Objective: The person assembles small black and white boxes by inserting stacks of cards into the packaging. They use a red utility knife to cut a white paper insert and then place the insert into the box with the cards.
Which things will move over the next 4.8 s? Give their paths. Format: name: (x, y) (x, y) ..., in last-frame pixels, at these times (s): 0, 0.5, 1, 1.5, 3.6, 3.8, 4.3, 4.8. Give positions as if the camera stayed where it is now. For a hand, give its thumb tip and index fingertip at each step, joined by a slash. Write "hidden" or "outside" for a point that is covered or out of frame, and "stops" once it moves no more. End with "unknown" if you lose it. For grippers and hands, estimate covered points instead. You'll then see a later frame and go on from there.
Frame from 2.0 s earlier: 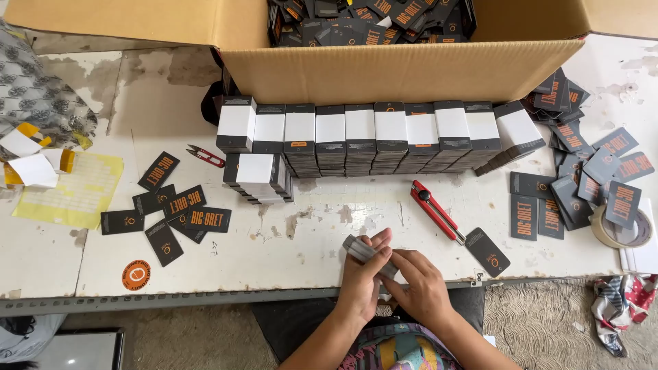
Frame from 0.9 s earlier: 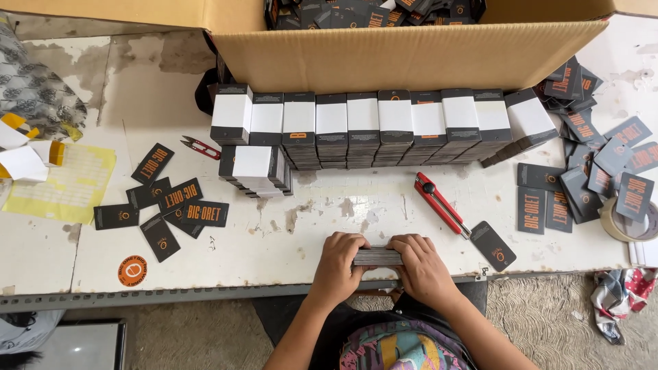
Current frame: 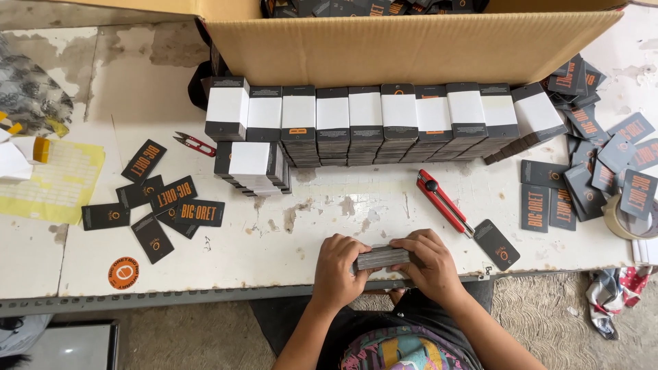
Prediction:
stack of black cards: (382, 258) (383, 255) (394, 255) (395, 254) (388, 238) (396, 242) (397, 254) (372, 249)
black card with orange print: hidden hidden hidden hidden (578, 118) (574, 112) (458, 237) (400, 251)
left hand: (361, 265)/(366, 252) (361, 264)/(368, 250) (403, 254)/(408, 236) (404, 262)/(406, 241) (389, 245)/(394, 229) (399, 247)/(403, 230) (405, 264)/(409, 239) (384, 255)/(387, 231)
right hand: (391, 263)/(393, 243) (396, 259)/(395, 245) (412, 275)/(415, 261) (580, 148)/(603, 124) (567, 129)/(572, 103) (577, 129)/(577, 109) (473, 240)/(474, 223) (425, 269)/(404, 264)

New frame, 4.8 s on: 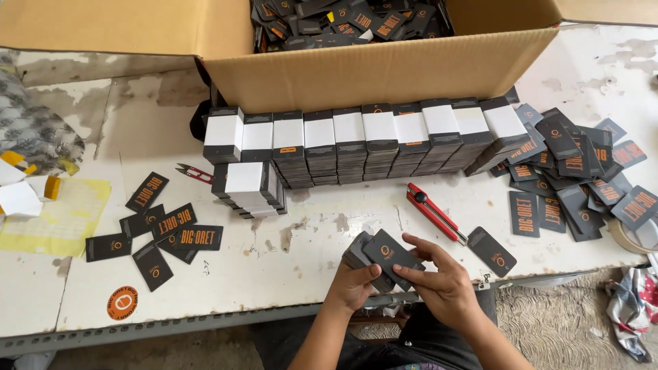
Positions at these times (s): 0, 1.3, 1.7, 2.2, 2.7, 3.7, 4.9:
stack of black cards: (367, 261) (374, 262) (380, 262) (381, 256) (381, 266) stops
left hand: (379, 265)/(381, 244) (389, 272)/(389, 243) (394, 276)/(395, 245) (395, 254)/(392, 240) (365, 261)/(365, 244) (383, 272)/(370, 258) (381, 279)/(369, 258)
right hand: (418, 273)/(395, 269) (408, 260)/(404, 245) (401, 265)/(397, 252) (385, 299)/(394, 253) (391, 280)/(389, 255) (396, 270)/(394, 251) (397, 268)/(394, 252)

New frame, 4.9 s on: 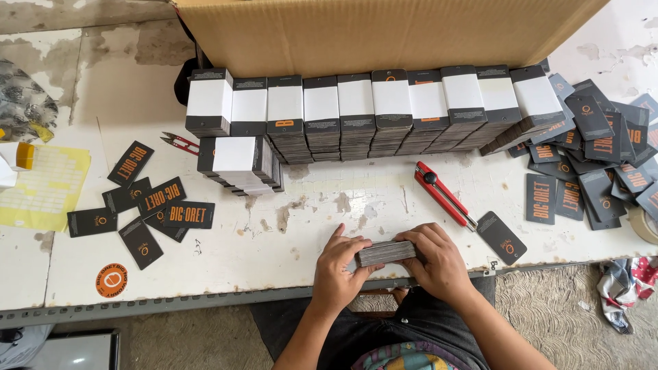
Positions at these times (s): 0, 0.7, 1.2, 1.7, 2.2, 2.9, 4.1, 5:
stack of black cards: (387, 253) (387, 255) (395, 233) (373, 234) (358, 217) (361, 215) (365, 212) (378, 206)
left hand: (383, 267)/(371, 244) (369, 262)/(369, 246) (372, 250)/(371, 208) (385, 231)/(387, 214) (371, 221)/(372, 211) (374, 219)/(369, 213) (362, 214)/(358, 211) (368, 209)/(368, 203)
right hand: (400, 255)/(397, 238) (404, 257)/(396, 239) (406, 245)/(415, 232) (358, 268)/(387, 230) (355, 261)/(379, 210) (368, 235)/(375, 165) (370, 219)/(382, 166) (389, 195)/(403, 159)

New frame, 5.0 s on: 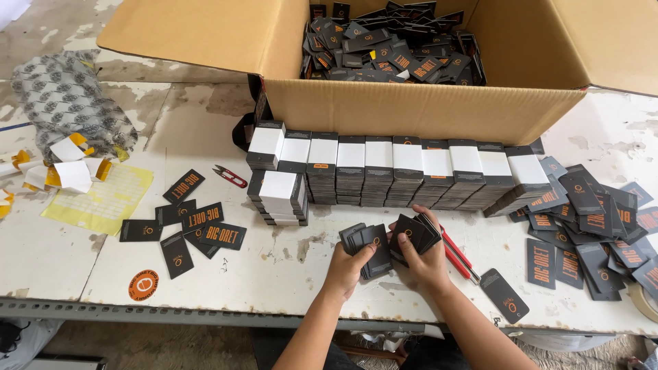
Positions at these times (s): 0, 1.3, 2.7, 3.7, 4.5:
left hand: (382, 245)/(383, 242) (372, 241)/(373, 232) (381, 243)/(381, 246) (369, 243)/(379, 241) (374, 237)/(374, 237)
right hand: (401, 236)/(415, 208) (407, 230)/(430, 198) (387, 263)/(415, 199) (396, 243)/(419, 198) (393, 253)/(414, 201)

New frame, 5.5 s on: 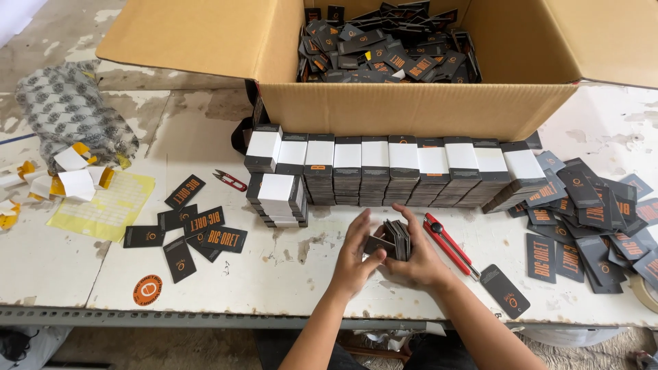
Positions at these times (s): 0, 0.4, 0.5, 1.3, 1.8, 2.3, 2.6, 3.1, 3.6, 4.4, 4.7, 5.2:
stack of black cards: (389, 241) (383, 247) (381, 246) (383, 249) (380, 271) (390, 281) (392, 281) (392, 282) (390, 283) (390, 283) (377, 281) (390, 282)
black card with orange print: (541, 257) (541, 257) (541, 257) (541, 257) (541, 257) (541, 257) (541, 257) (540, 259) (509, 256) (476, 257) (372, 309) (192, 226)
left hand: (388, 252)/(381, 225) (370, 244)/(371, 220) (364, 244)/(363, 216) (376, 236)/(384, 236) (368, 255)/(368, 242) (371, 260)/(379, 252) (386, 262)/(391, 263) (387, 265)/(390, 268) (386, 267)/(388, 270) (385, 265)/(389, 269) (385, 263)/(387, 270) (386, 267)/(386, 258)
right hand: (381, 276)/(394, 214) (377, 262)/(375, 232) (382, 260)/(377, 231) (378, 263)/(386, 230) (375, 284)/(380, 261) (389, 293)/(395, 269) (388, 300)/(397, 266) (525, 275)/(553, 272) (543, 271)/(538, 266) (504, 265)/(498, 260) (395, 287)/(382, 274) (327, 310)/(315, 288)

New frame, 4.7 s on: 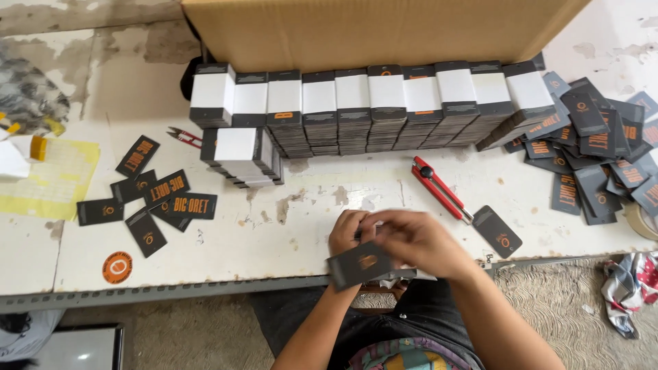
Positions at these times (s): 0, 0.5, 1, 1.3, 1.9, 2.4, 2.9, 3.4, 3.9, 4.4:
stack of black cards: (364, 234) (378, 234) stops
black card with orange print: (360, 264) (143, 196) stops
black card with orange print: (540, 148) (540, 148) (543, 154) (534, 160) (490, 196) (401, 243) (420, 247) (380, 243) hidden hidden
left hand: (371, 214)/(373, 221) (373, 218)/(373, 208) (371, 220)/(376, 215) (372, 220)/(376, 216) (366, 220)/(374, 215) (336, 229)/(374, 213) (338, 228)/(374, 213) (327, 236)/(373, 212) (328, 234)/(375, 212) (334, 229)/(376, 211)
right hand: (383, 242)/(369, 229) (307, 280)/(292, 257) (525, 167)/(540, 150) (512, 176)/(529, 165) (508, 199)/(508, 185) (415, 240)/(413, 233) (431, 256)/(419, 256) (384, 244)/(393, 222) (385, 245)/(393, 204) (375, 247)/(391, 205)

